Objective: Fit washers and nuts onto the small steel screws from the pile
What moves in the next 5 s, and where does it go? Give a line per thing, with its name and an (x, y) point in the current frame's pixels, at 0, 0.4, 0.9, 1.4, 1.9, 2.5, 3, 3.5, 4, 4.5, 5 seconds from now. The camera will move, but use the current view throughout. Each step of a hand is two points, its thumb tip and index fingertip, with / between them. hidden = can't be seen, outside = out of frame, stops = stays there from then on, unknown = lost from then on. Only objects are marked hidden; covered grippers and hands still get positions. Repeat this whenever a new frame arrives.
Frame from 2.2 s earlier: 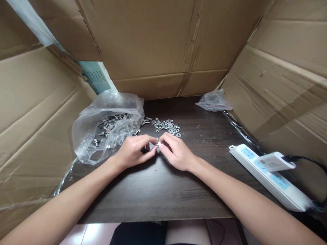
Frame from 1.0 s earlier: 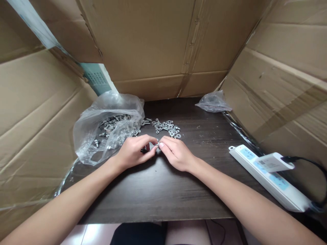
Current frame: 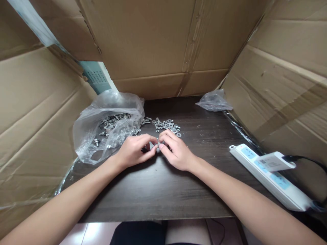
right hand: (161, 145)/(160, 148) (160, 144)/(160, 149) (160, 143)/(165, 151) (160, 144)/(166, 152) (160, 144)/(163, 151) (160, 144)/(164, 151) (160, 145)/(161, 149) (160, 145)/(161, 148) (160, 144)/(163, 151) (159, 145)/(160, 150) (158, 146)/(160, 151)

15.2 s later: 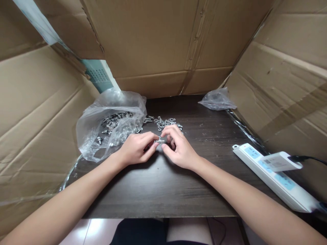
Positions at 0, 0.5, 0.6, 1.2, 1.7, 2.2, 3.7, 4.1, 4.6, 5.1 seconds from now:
small steel screw with washer and nut: (160, 141) (160, 142) (160, 143) (159, 144) (159, 144) (159, 144) (158, 145) (158, 147) (160, 146) (160, 141)
right hand: (163, 144)/(162, 141) (160, 145)/(161, 146) (160, 146)/(161, 146) (161, 145)/(164, 147) (161, 145)/(163, 148) (161, 144)/(163, 149) (161, 143)/(163, 149) (161, 145)/(163, 153) (160, 149)/(162, 151) (162, 143)/(161, 146)

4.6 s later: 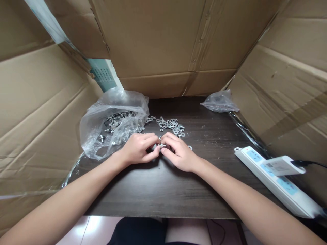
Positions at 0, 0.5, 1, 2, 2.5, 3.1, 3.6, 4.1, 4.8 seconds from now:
left hand: (159, 146)/(157, 146) (159, 144)/(158, 142) (160, 143)/(160, 140) stops
right hand: (162, 149)/(164, 151) (164, 143)/(164, 146) (165, 141)/(166, 148) stops

